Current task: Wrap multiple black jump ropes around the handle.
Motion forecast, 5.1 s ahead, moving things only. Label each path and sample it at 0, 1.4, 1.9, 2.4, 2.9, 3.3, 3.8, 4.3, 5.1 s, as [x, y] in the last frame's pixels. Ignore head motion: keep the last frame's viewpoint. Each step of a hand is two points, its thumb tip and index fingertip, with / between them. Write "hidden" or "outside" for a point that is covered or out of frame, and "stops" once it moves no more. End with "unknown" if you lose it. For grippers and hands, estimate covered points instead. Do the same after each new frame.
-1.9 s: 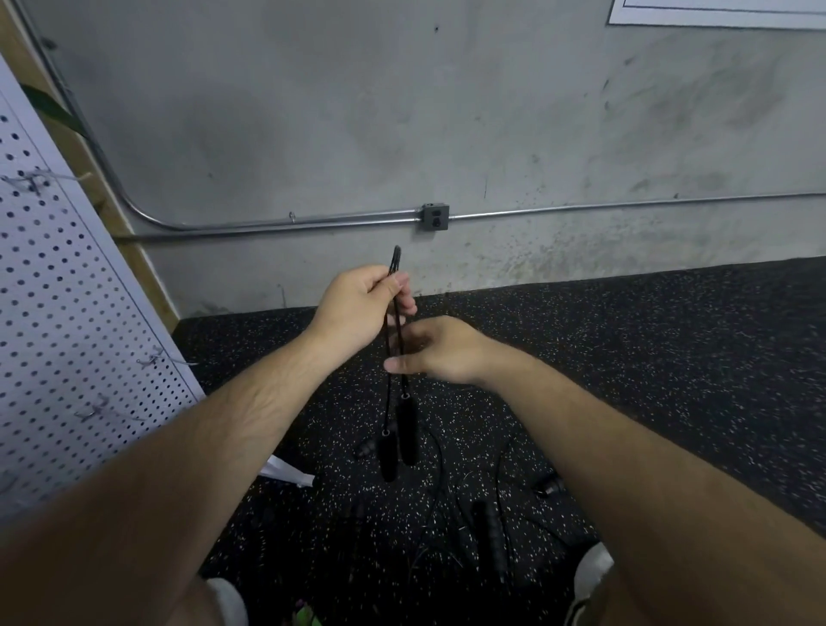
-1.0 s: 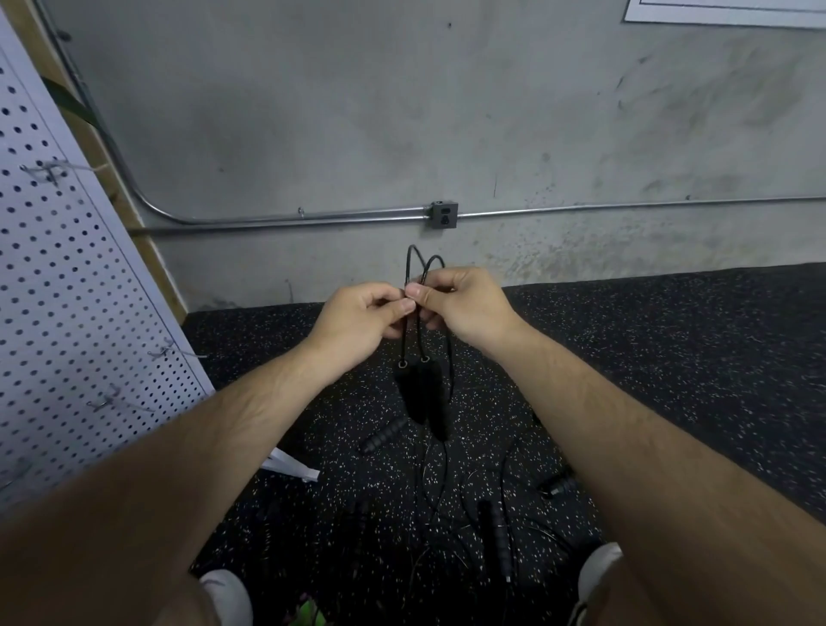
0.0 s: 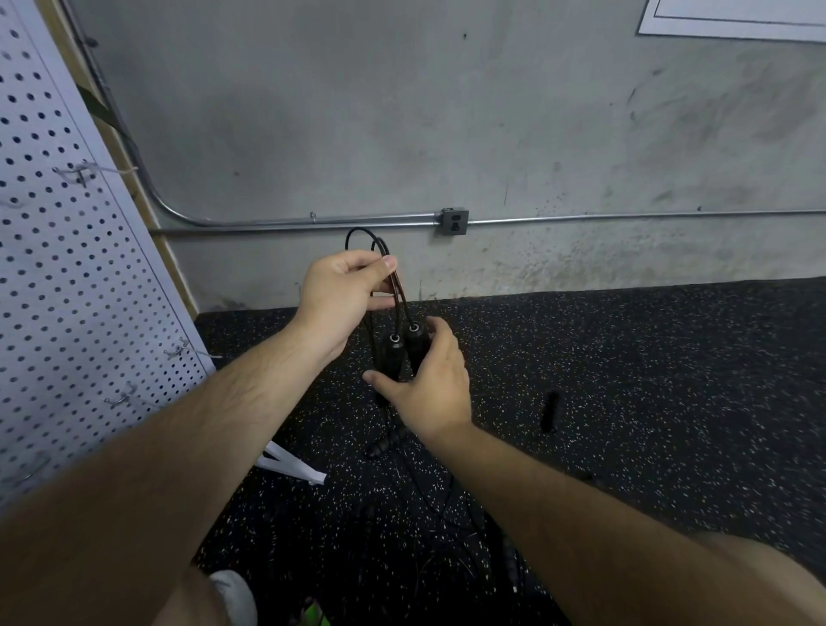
black jump rope with foam handles: [401, 351] [395, 314] [333, 277] [312, 270] [336, 323] [372, 329] [387, 341] [416, 305] [407, 359]
left hand: [392, 260]/[395, 267] [396, 343]/[385, 278] [337, 299]/[314, 244] [312, 292]/[296, 236] [329, 346]/[333, 276] [372, 355]/[372, 279] [389, 363]/[384, 310] [420, 330]/[405, 276] [403, 378]/[404, 325]
right hand: [366, 374]/[429, 321] [407, 334]/[407, 290] [300, 339]/[307, 305] [263, 347]/[259, 365] [380, 309]/[383, 330] [396, 325]/[415, 333] [436, 309]/[427, 308] [431, 323]/[424, 343] [447, 303]/[448, 308]

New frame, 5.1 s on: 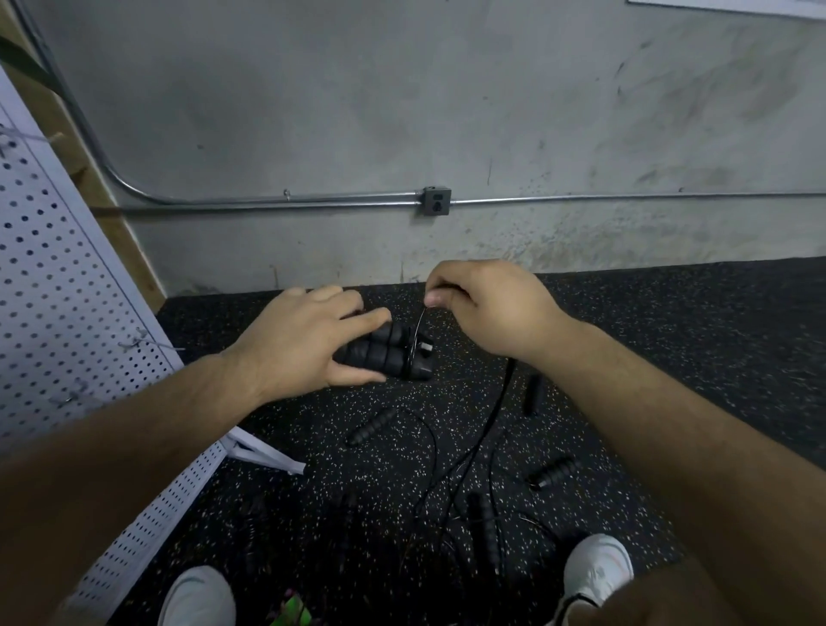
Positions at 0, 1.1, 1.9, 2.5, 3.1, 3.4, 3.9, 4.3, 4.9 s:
black jump rope with foam handles: [385, 351] [379, 310] [394, 275] [406, 337] [389, 297] [357, 300] [395, 360] [416, 324] [359, 317]
left hand: [380, 373]/[381, 315] [375, 340]/[365, 285] [381, 303]/[371, 239] [393, 362]/[401, 299] [373, 337]/[365, 267] [340, 331]/[342, 269] [372, 389]/[392, 322] [386, 362]/[383, 286] [342, 346]/[348, 299]
right hand: [427, 291]/[428, 296] [419, 279]/[427, 286] [393, 324]/[391, 348] [423, 276]/[427, 284] [390, 340]/[378, 368] [363, 343]/[379, 370] [413, 312]/[413, 304] [412, 334]/[410, 353] [387, 322]/[399, 343]

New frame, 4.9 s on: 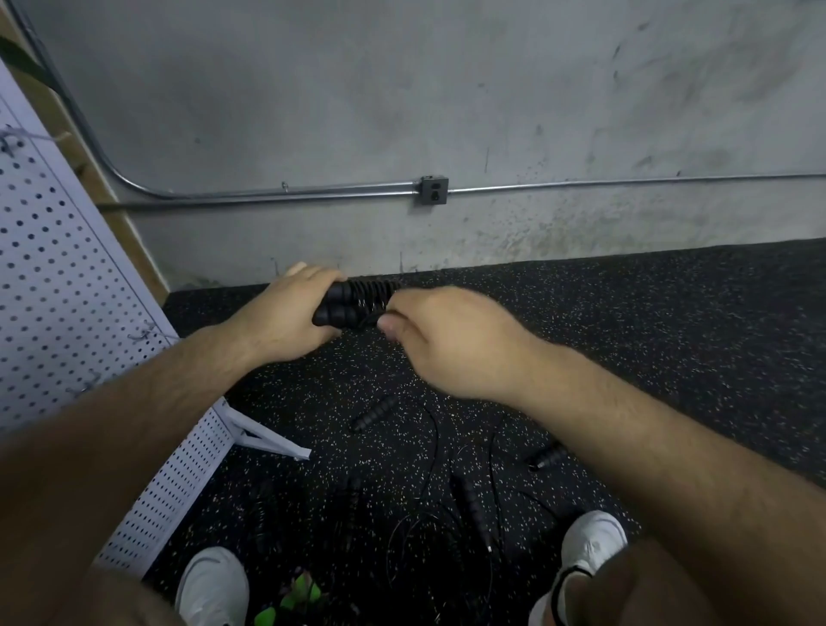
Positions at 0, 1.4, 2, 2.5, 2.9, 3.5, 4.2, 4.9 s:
black jump rope with foam handles: [359, 305] [374, 311] [402, 235] [353, 224] [374, 225] [362, 242] [367, 234] [361, 233]
left hand: [343, 333]/[348, 288] [365, 338]/[375, 291] [400, 294]/[361, 255] [348, 248]/[336, 195] [376, 258]/[371, 203] [352, 283]/[356, 228] [373, 280]/[364, 213] [353, 297]/[360, 208]
right hand: [385, 308]/[397, 327] [393, 314]/[400, 323] [386, 311]/[386, 334] [353, 330]/[345, 283] [364, 297]/[369, 231] [413, 263]/[398, 233] [421, 287]/[411, 280] [405, 291]/[394, 278]

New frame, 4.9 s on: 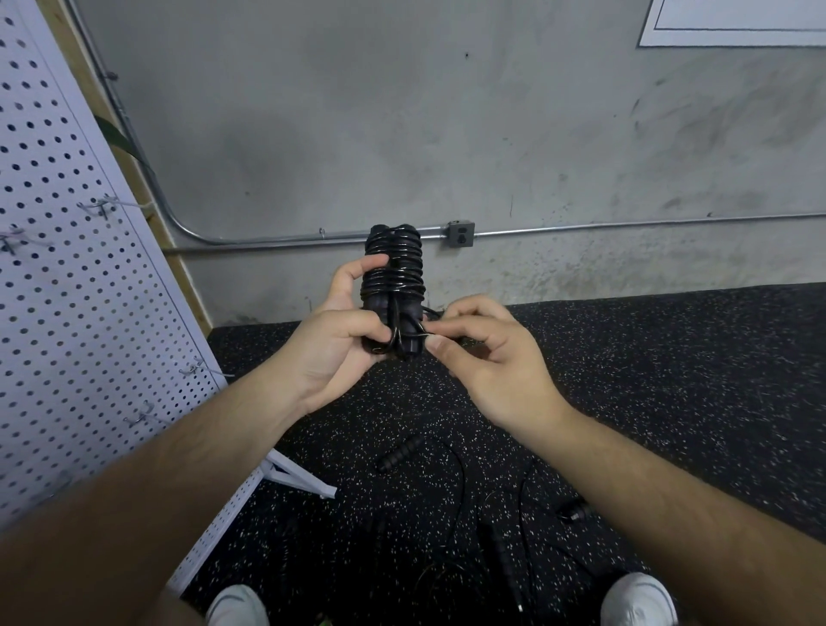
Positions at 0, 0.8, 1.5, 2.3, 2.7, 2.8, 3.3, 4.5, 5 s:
black jump rope with foam handles: [394, 284] [405, 292] [419, 296] [398, 284] [410, 287] [424, 292] [416, 331] [393, 365] [328, 430]
left hand: [385, 342]/[393, 261] [399, 357]/[410, 271] [405, 345]/[417, 270] [385, 340]/[399, 264] [396, 339]/[384, 276] [398, 331]/[382, 298] [402, 329]/[405, 307] [366, 360]/[374, 335] [317, 406]/[331, 381]
right hand: [433, 337]/[423, 325] [431, 340]/[426, 331] [421, 334]/[414, 329] [417, 339]/[413, 318] [417, 339]/[414, 323] [414, 341]/[414, 323] [431, 314]/[430, 290] [397, 373]/[394, 326] [309, 453]/[330, 384]

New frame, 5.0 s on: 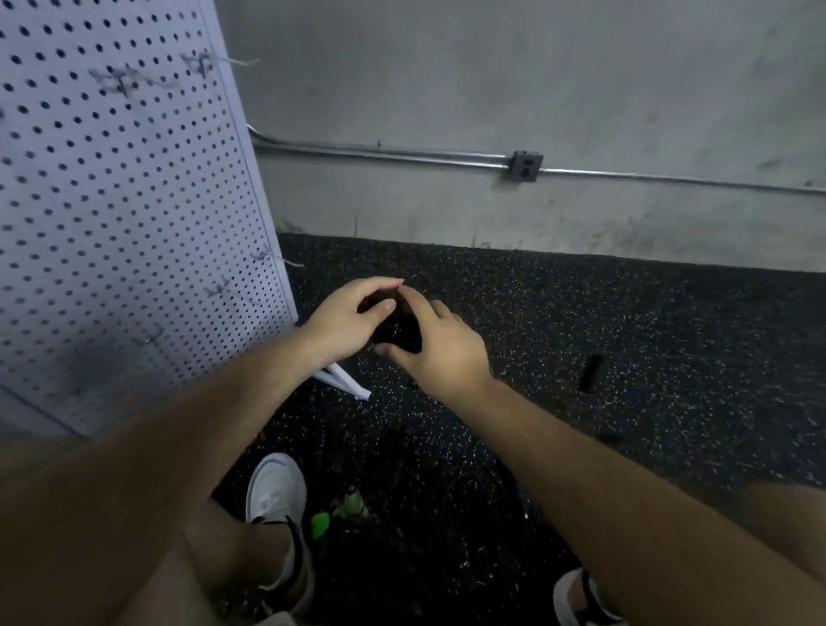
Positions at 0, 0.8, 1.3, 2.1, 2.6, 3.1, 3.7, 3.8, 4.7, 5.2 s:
black jump rope with foam handles: [398, 325] [369, 527] [396, 516] hidden hidden hidden hidden hidden hidden hidden
black jump rope with foam handles: [488, 417] [488, 417] [488, 417] [470, 475] [488, 442] [480, 452] [496, 351] [509, 311] [491, 283] [480, 294]
black jump rope with foam handles: [594, 400] [594, 400] [594, 400] [594, 400] [594, 400] [615, 486] [532, 430] [550, 396] [525, 343] [513, 335]
left hand: [390, 302]/[404, 281] [378, 504]/[385, 493] [392, 498]/[390, 503] [459, 486]/[454, 491] [474, 437]/[473, 455] [466, 435]/[462, 453] [477, 314]/[481, 337] [488, 289]/[494, 314] [488, 200]/[501, 219] [498, 332]/[500, 333]
right hand: [380, 342]/[404, 283] [362, 551]/[378, 484] [400, 514]/[404, 504] [469, 514]/[484, 480] [504, 452]/[512, 423] [486, 469]/[485, 466] [525, 340]/[519, 357] [543, 310]/[536, 327] [470, 298]/[480, 294] [488, 237]/[484, 258]

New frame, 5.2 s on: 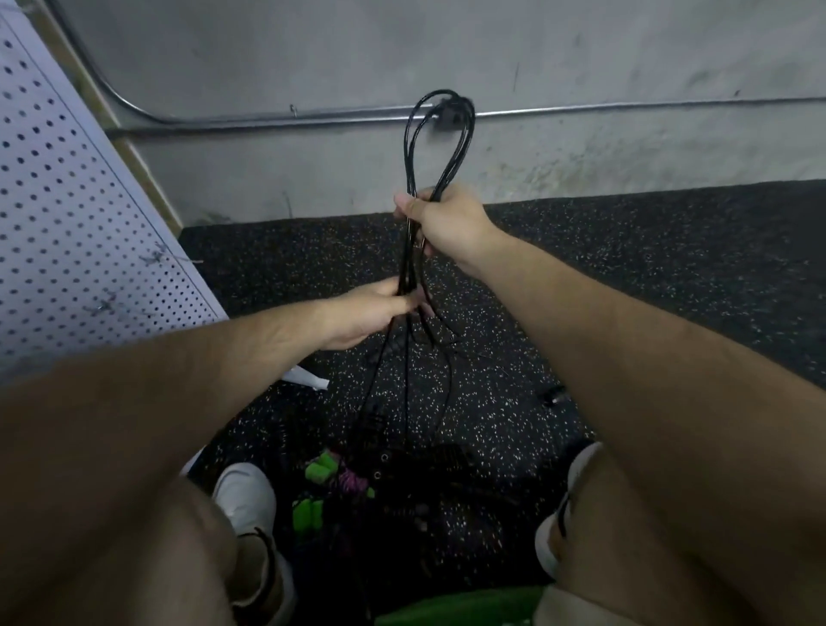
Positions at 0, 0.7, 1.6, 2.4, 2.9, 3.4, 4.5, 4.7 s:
black jump rope with foam handles: [410, 258] [390, 322] [411, 279] [430, 272] [419, 307] [423, 300] [436, 296] [416, 287]
black jump rope with foam handles: [423, 303] [407, 348] [424, 326] [442, 348] [447, 326] [444, 333] [489, 290] [469, 328]
left hand: [430, 297]/[435, 298] [395, 273]/[405, 295] [412, 233]/[423, 249] [438, 294]/[448, 294] [436, 189]/[449, 210] [420, 177]/[430, 199] [451, 221]/[457, 236] [434, 218]/[452, 223]
right hand: [399, 193]/[399, 218] [374, 342]/[378, 358] [422, 210]/[426, 212] [447, 168]/[437, 183] [426, 260]/[436, 270] [430, 239]/[434, 257] [483, 218]/[474, 236] [488, 265]/[494, 282]

